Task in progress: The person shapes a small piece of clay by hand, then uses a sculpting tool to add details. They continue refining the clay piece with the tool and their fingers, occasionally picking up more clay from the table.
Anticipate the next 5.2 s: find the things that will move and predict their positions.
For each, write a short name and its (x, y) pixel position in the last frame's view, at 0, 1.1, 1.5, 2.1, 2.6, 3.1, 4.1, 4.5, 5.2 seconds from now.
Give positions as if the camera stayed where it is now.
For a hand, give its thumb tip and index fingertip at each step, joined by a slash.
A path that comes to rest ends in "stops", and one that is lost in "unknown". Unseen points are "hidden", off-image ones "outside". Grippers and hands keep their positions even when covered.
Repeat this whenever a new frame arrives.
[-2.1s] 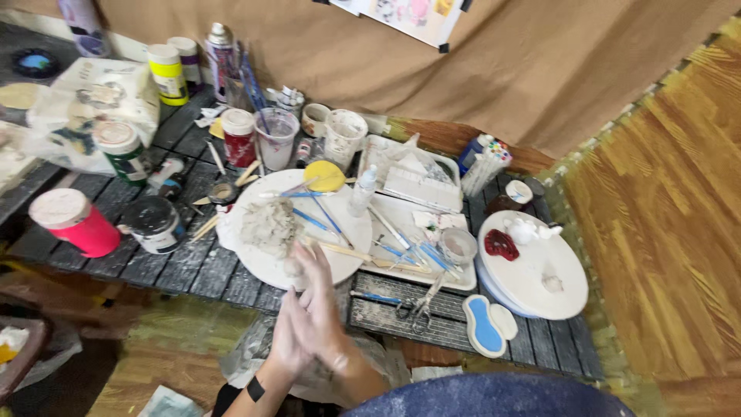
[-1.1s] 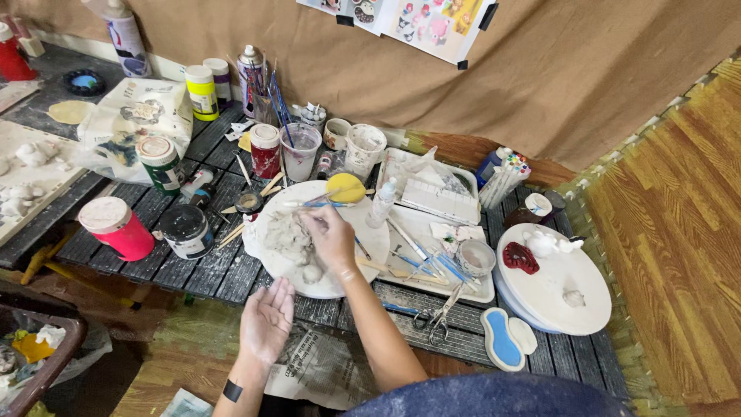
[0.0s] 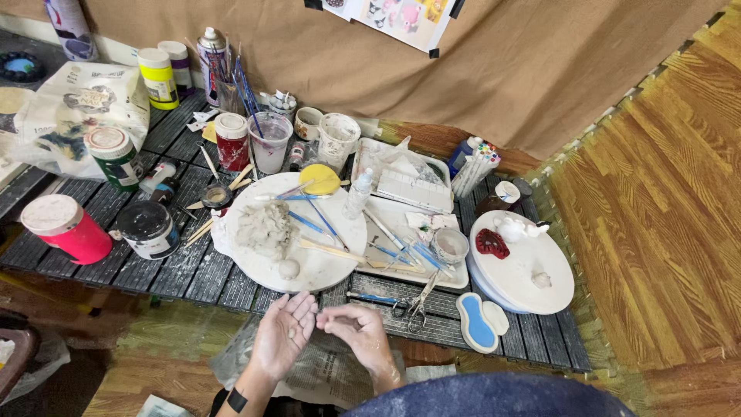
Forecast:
small piece of gray clay: (323, 323) (297, 335) (326, 319) (324, 318) (323, 320) hidden hidden hidden hidden
left hand: (284, 295)/(308, 294) (272, 297)/(302, 283) (284, 296)/(313, 291) (279, 297)/(305, 293) (281, 298)/(308, 294) (294, 302)/(315, 290) (262, 299)/(303, 275) (265, 305)/(300, 292) (291, 268)/(331, 267)
right hand: (327, 325)/(324, 314) (298, 341)/(297, 327) (329, 321)/(328, 314) (336, 317)/(325, 316) (331, 320)/(324, 311) (296, 337)/(304, 290) (264, 330)/(267, 303) (269, 356)/(273, 306) (337, 303)/(343, 299)

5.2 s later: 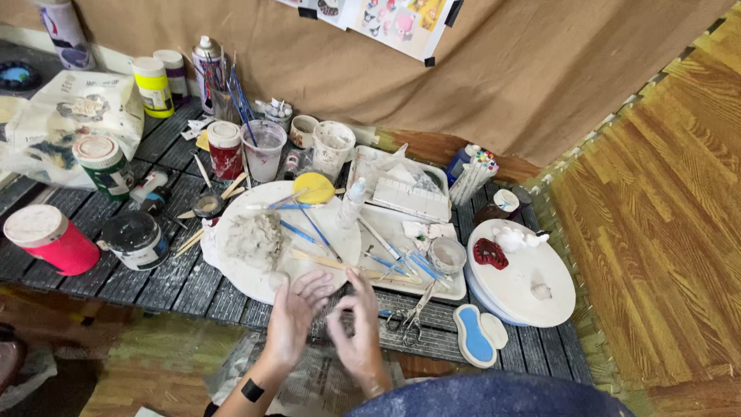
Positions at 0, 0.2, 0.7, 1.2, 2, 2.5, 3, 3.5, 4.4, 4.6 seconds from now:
small piece of gray clay: hidden (346, 288) (344, 305) (359, 307) (342, 315) (331, 325) (330, 328) (337, 318) stops
left hand: (283, 276)/(323, 274) (281, 294)/(307, 292) (262, 287)/(269, 280) (259, 232)/(253, 213) (297, 294)/(293, 287) (329, 335)/(332, 319) (328, 334)/(332, 311) (319, 334)/(316, 309) (310, 327)/(313, 310) (308, 325)/(310, 311)
right hand: (330, 311)/(336, 306) (347, 312)/(347, 299) (351, 315)/(353, 305) (364, 315)/(363, 302) (349, 315)/(345, 308) (337, 324)/(328, 312) (333, 328)/(328, 317) (346, 316)/(336, 308) (340, 323)/(340, 313) (341, 321)/(339, 311)

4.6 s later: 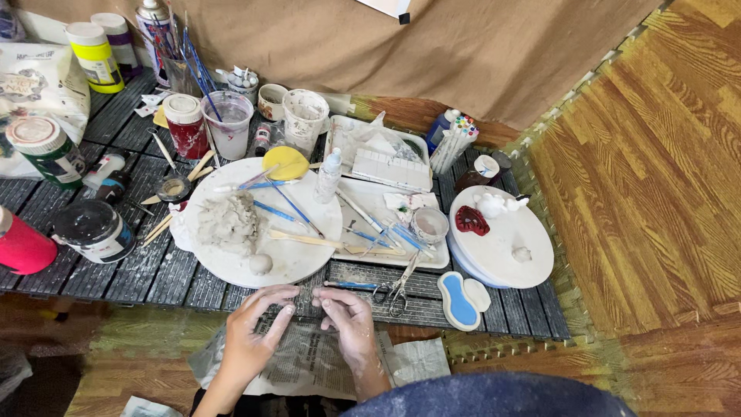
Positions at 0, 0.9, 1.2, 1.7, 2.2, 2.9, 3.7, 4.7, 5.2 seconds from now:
small piece of gray clay: (315, 300) (314, 321) (311, 319) (311, 312) (313, 310) hidden hidden (258, 285) (234, 254)
left hand: (290, 311)/(291, 297) (312, 330)/(314, 311) (312, 324)/(309, 310) (314, 326)/(308, 295) (283, 298)/(310, 282) (276, 322)/(314, 276) (295, 290)/(334, 281) (249, 283)/(270, 270) (228, 263)/(243, 236)
right hand: (325, 303)/(322, 293) (313, 312)/(318, 309) (312, 318)/(316, 309) (316, 316)/(317, 303) (308, 318)/(315, 306) (291, 330)/(288, 292) (312, 290)/(313, 262) (306, 246)/(309, 227) (308, 243)/(310, 236)

